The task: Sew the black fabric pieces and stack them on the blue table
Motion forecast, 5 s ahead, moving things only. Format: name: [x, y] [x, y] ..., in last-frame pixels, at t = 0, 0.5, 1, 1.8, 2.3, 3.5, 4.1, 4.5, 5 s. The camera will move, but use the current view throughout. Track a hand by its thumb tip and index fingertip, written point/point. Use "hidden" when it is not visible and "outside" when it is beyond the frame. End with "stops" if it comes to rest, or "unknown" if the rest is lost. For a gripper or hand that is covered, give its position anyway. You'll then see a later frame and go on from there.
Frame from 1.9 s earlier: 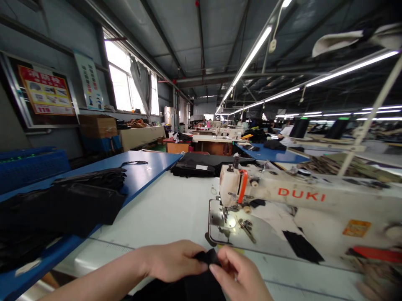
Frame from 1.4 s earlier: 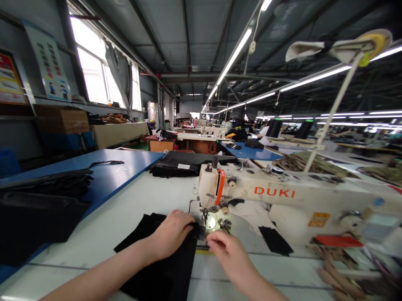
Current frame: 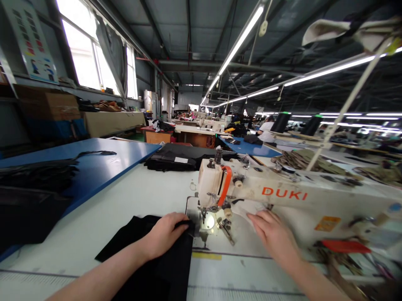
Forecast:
black fabric panel: [157, 266] [152, 272] [155, 270] [165, 267] [165, 266] [162, 274] [166, 255] [165, 252] [168, 250]
left hand: [186, 225]/[190, 224] [181, 222]/[184, 223] [183, 221]/[186, 221] [189, 226]/[193, 225] [189, 226]/[193, 225] [192, 243]/[204, 233] [195, 234]/[205, 226] stops
right hand: [254, 222]/[246, 218] [196, 248]/[193, 244] [205, 247]/[200, 246] [210, 248]/[199, 245] [210, 248]/[201, 249] [209, 238]/[203, 241] [211, 232]/[205, 233] stops

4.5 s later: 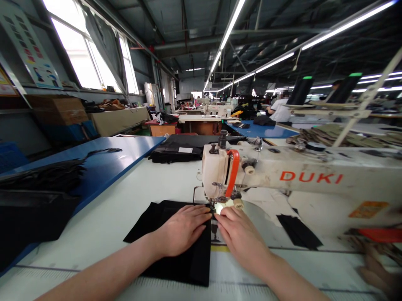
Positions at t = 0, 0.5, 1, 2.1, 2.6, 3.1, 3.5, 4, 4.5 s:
black fabric panel: [173, 247] [176, 244] [177, 232] [158, 252] [125, 238] [151, 245] [147, 239] [140, 250] [140, 241]
left hand: [204, 227]/[215, 218] [204, 226]/[215, 216] [205, 217]/[214, 209] [161, 223]/[169, 207] [114, 219]/[119, 210] [132, 251]/[134, 239] [94, 236]/[93, 234] [153, 277]/[172, 249] [164, 263]/[186, 252]
right hand: [221, 223]/[215, 224] [224, 224]/[217, 224] [227, 224]/[221, 229] [227, 225]/[220, 231] [223, 230]/[216, 232] [151, 264]/[155, 272] [164, 260]/[178, 257] [189, 246]/[196, 240] [194, 277]/[174, 269]

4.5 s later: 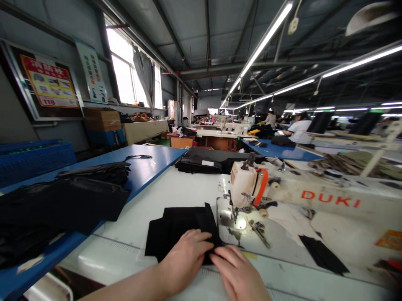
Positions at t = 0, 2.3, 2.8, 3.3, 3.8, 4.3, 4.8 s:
black fabric panel: [182, 232] [196, 219] [194, 218] [197, 220] [202, 218] [212, 217] [217, 211]
small black fabric strip: hidden hidden hidden [267, 239] [242, 234] [252, 231] [242, 249]
left hand: [201, 252]/[219, 246] [208, 242]/[218, 230] [209, 242]/[218, 232] [211, 246]/[222, 237] [211, 242]/[229, 237] [230, 238]/[243, 236] [228, 227]/[236, 229]

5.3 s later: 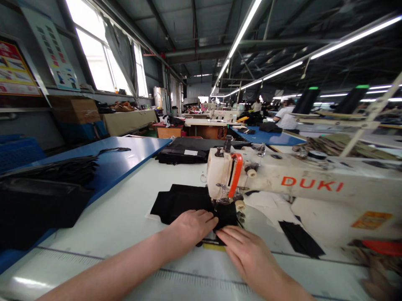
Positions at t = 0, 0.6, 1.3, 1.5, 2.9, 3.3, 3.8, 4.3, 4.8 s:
small black fabric strip: [218, 228] [214, 216] [213, 218] [212, 219] [215, 220] [216, 225] stops
left hand: [207, 228]/[220, 224] [205, 206]/[209, 206] [204, 209]/[212, 208] [204, 208]/[211, 207] [205, 214]/[213, 216] [211, 227]/[219, 225] [214, 225]/[219, 226] stops
right hand: [229, 242]/[215, 236] [223, 228]/[215, 225] [227, 248]/[217, 229] [233, 240]/[218, 228] [232, 234]/[219, 225] [239, 225]/[231, 222] [229, 230]/[218, 225] [226, 228]/[219, 226] [227, 229]/[221, 228]

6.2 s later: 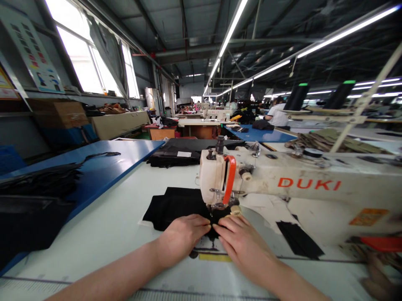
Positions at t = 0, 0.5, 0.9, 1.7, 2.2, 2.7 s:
black fabric panel: [183, 207] [183, 207] [186, 203] [186, 201] [185, 202] [167, 230]
small black fabric strip: [212, 231] [211, 229] [212, 223] [211, 220] [211, 221] hidden
left hand: [207, 234]/[214, 231] [206, 232]/[214, 228] [206, 227]/[214, 223] [207, 224]/[213, 222] [206, 224]/[212, 223] [180, 262]/[195, 254]
right hand: [222, 236]/[214, 233] [223, 235]/[213, 228] [221, 233]/[213, 222] [221, 232]/[213, 219] [223, 232]/[214, 220] [231, 231]/[224, 231]

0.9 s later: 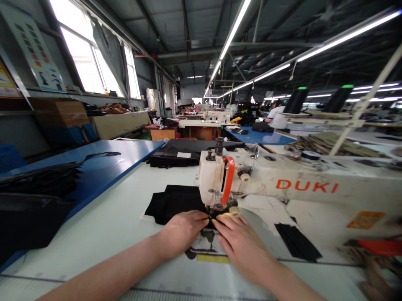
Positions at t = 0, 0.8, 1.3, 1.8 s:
black fabric panel: [185, 204] [185, 202] [184, 203] [166, 230]
left hand: [204, 228]/[213, 225] [205, 225]/[212, 223] [205, 226]/[211, 224] [178, 263]/[193, 255]
right hand: [220, 234]/[211, 224] [220, 234]/[211, 220] [222, 233]/[213, 222] [230, 232]/[223, 232]

